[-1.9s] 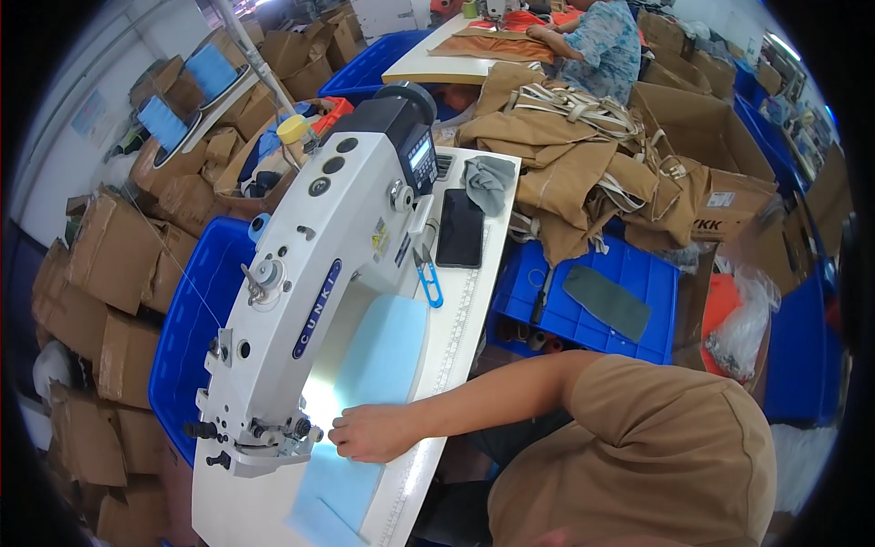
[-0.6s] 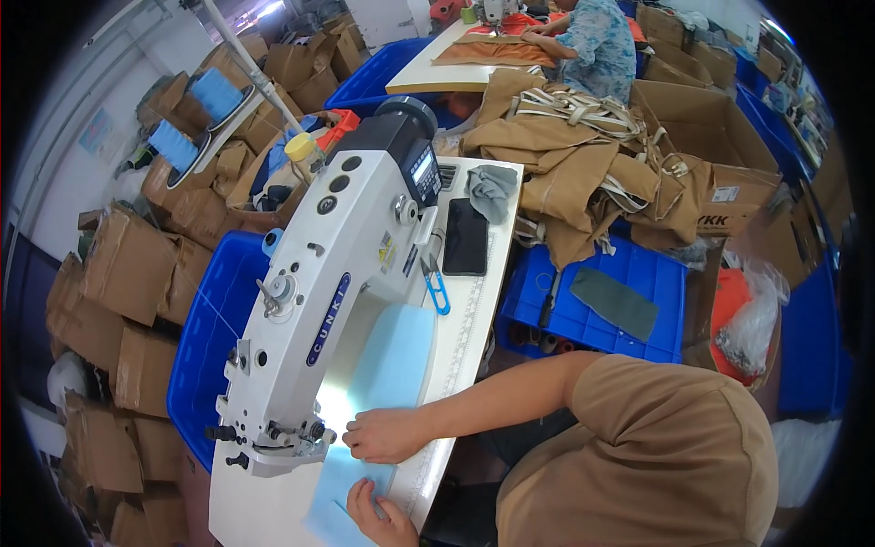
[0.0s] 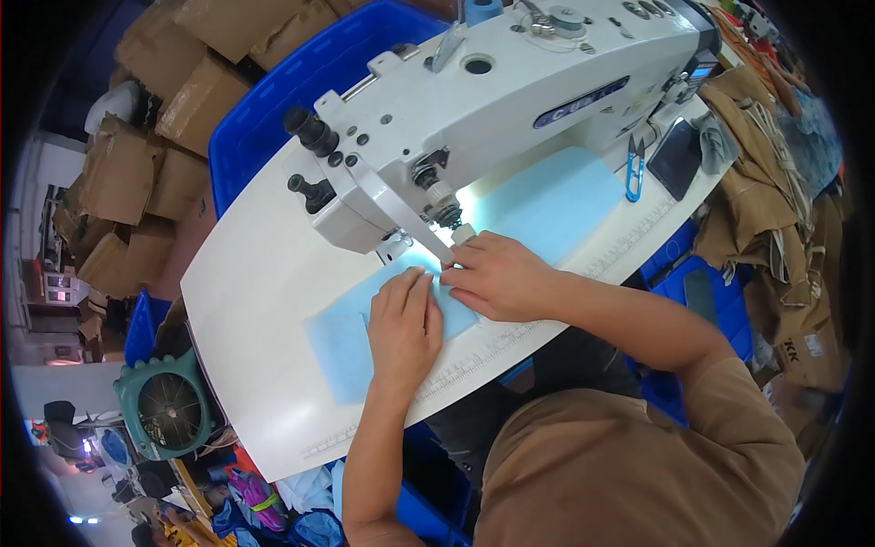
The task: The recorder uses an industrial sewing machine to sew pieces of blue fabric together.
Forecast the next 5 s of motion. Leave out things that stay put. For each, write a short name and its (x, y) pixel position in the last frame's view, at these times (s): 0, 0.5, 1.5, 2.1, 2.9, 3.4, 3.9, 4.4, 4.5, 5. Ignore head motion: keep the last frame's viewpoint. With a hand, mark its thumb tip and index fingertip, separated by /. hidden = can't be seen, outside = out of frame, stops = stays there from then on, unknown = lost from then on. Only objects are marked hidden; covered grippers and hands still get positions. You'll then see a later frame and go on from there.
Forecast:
left hand: (426, 297)/(428, 274) (437, 293)/(437, 262) (434, 287)/(436, 254) (429, 278)/(429, 251) stops
right hand: (458, 294)/(453, 284) (472, 282)/(458, 260) (474, 275)/(452, 255) (469, 270)/(455, 251) (471, 268)/(453, 250) (466, 275)/(450, 258) (469, 275)/(451, 259) (469, 276)/(451, 258) (469, 275)/(441, 259) (471, 273)/(453, 256)

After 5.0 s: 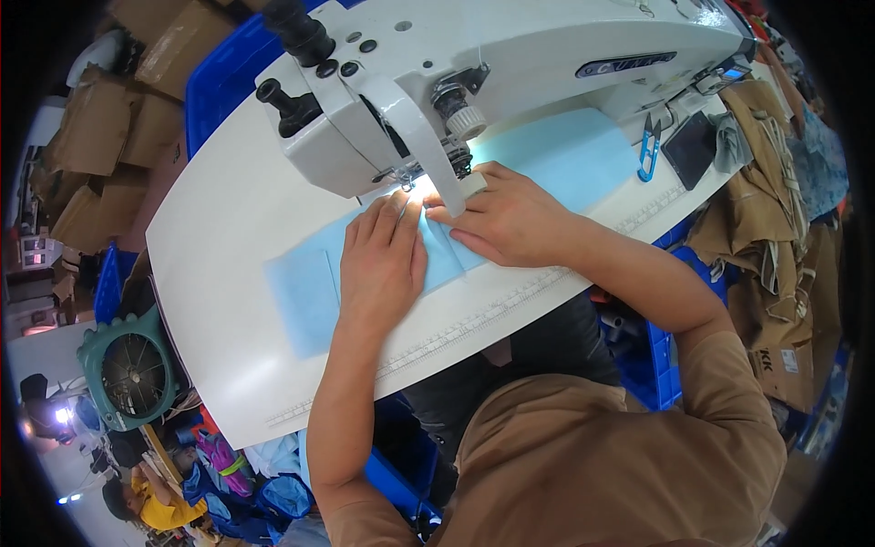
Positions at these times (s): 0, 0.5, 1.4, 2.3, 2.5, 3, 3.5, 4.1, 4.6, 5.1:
light blue fabric strip: (442, 243) (439, 243) (437, 237) (443, 227) (442, 227) (438, 228) (440, 221) (437, 223) (437, 220) (436, 215)
left hand: (414, 236)/(414, 202) (409, 236)/(409, 202) (411, 234)/(408, 203) (433, 278)/(434, 263) (432, 278)/(439, 254) (430, 285)/(435, 261) (433, 276)/(441, 242) (429, 278)/(430, 235) (431, 273)/(438, 235) (431, 266)/(438, 228)
right hand: (458, 235)/(440, 215) (455, 234)/(435, 216) (460, 228)/(440, 210) (482, 256)/(467, 248) (481, 256)/(475, 253) (475, 262)/(450, 258) (479, 269)/(455, 256) (482, 270)/(458, 258) (480, 266)/(456, 254) (481, 257)/(457, 246)

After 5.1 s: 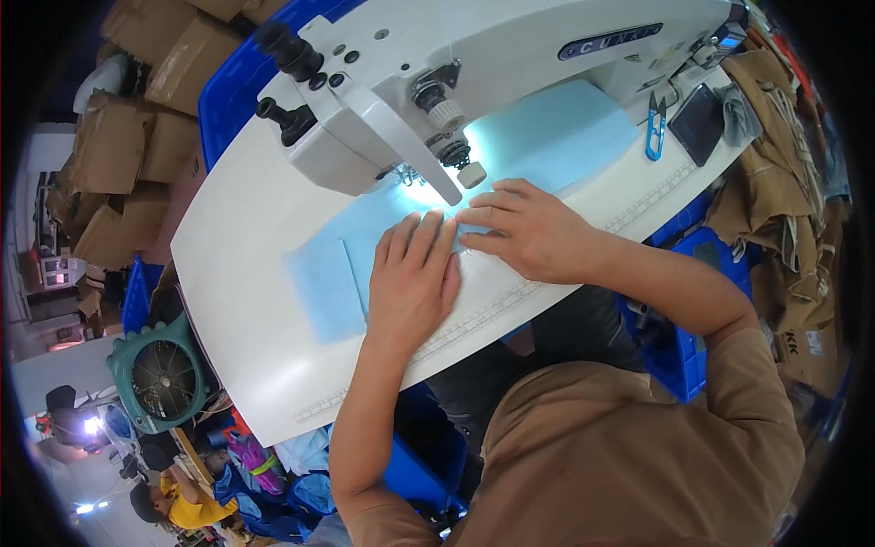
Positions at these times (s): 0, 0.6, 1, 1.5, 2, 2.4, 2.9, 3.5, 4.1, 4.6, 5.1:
light blue fabric strip: (448, 209) (449, 209) (448, 208) (442, 205) (438, 202) (438, 197) (431, 192) (430, 188) (425, 185) (421, 181) (420, 179)
left hand: (447, 259)/(451, 221) (445, 255)/(446, 219) (443, 247)/(443, 216) (436, 245)/(437, 213) (439, 247)/(438, 219) (437, 242)/(440, 213) (436, 238)/(433, 203) (436, 239)/(431, 206) (431, 237)/(428, 203) (428, 235)/(422, 201) (432, 233)/(419, 198)
right hand: (496, 248)/(471, 237) (492, 243)/(466, 232) (492, 241)/(465, 229) (490, 238)/(461, 226) (486, 227)/(452, 216) (482, 218)/(451, 210) (479, 207)/(451, 200) (479, 209)/(469, 198) (477, 209)/(461, 197) (471, 208)/(466, 199) (473, 205)/(464, 190)

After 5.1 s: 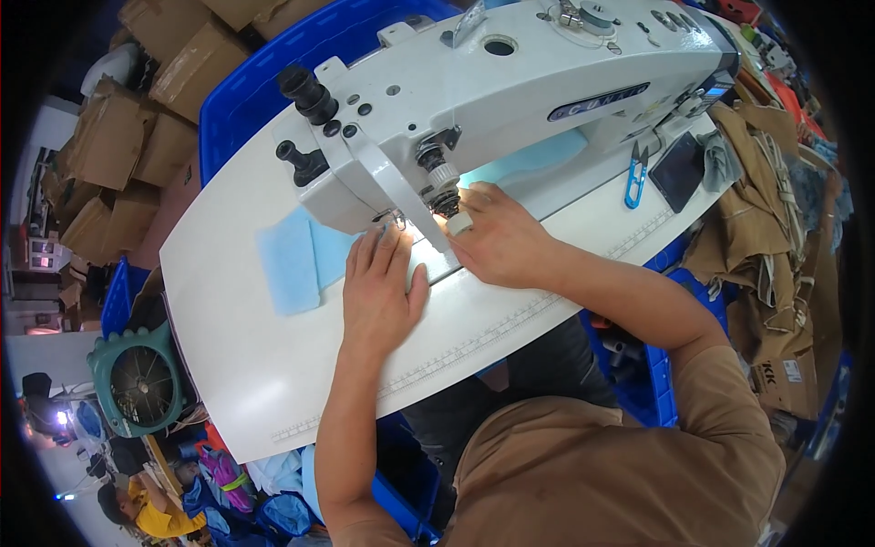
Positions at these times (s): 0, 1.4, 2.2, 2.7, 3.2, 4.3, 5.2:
light blue fabric strip: (410, 216) (414, 194) (428, 182) (426, 184) (302, 219) (295, 333) (316, 361)
left hand: (418, 269)/(408, 234) (421, 262)/(402, 225) (394, 260)/(370, 233) (390, 264)/(372, 235) (384, 240)/(356, 215) (319, 370)/(289, 350) (267, 371)/(250, 350)
right hand: (459, 245)/(451, 230) (460, 235)/(448, 213) (419, 250)/(412, 217) (417, 255)/(414, 226) (442, 243)/(439, 211) (501, 241)/(491, 224) (503, 242)/(493, 225)

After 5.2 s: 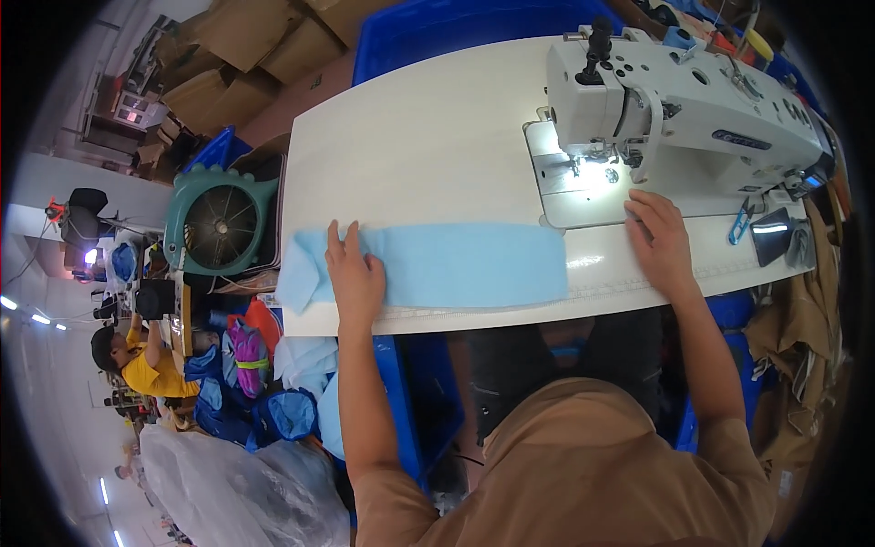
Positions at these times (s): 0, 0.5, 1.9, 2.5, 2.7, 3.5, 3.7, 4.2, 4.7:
light blue fabric strip: (424, 265) (396, 297) (451, 220) (440, 238) (401, 232) (416, 228) (422, 235) (452, 246) (447, 241)
left hand: (372, 256)/(364, 230) (394, 250)/(409, 244) (408, 191)/(418, 169) (451, 183)/(443, 165) (348, 268)/(346, 265) (323, 220)/(311, 211) (339, 252)/(326, 242) (340, 272)/(335, 265) (545, 200)/(542, 194)
right hand: (633, 225)/(630, 206) (600, 236)/(595, 219) (643, 224)/(638, 230) (642, 227)/(636, 230) (669, 235)/(666, 230) (521, 277)/(513, 256) (535, 284)/(530, 262) (584, 235)/(584, 218) (560, 263)/(559, 244)

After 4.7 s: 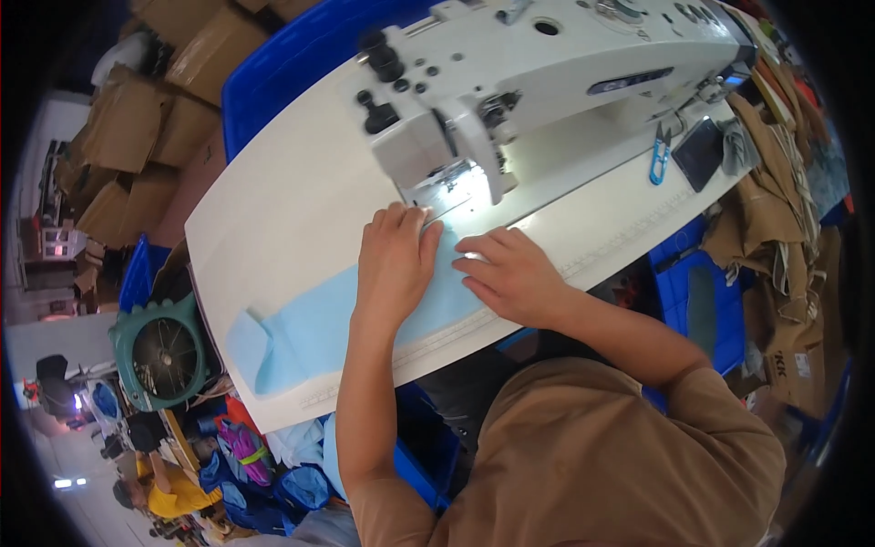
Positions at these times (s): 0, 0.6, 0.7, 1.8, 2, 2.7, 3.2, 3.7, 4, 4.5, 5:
light blue fabric strip: (349, 312) (349, 307) (347, 306) (353, 310) (351, 309) (351, 309) (350, 316) (360, 311) (358, 313) (354, 314) (364, 301)
left hand: (431, 229)/(427, 222) (438, 223)/(444, 222) (438, 222)/(446, 217) (446, 219)/(451, 231) (454, 222)/(455, 230) (460, 222)/(456, 221) (451, 249)/(445, 233) (303, 364)/(294, 351) (307, 360)/(296, 351) (309, 362)/(283, 358) (268, 353)/(228, 358)
right hand: (471, 284)/(461, 267) (474, 281)/(483, 279) (472, 283)/(485, 282) (475, 280)/(494, 281) (477, 275)/(493, 279) (482, 266)/(498, 271) (498, 251)/(500, 246) (503, 249)/(493, 245) (508, 243)/(498, 237) (510, 241)/(499, 218) (503, 251)/(487, 232)

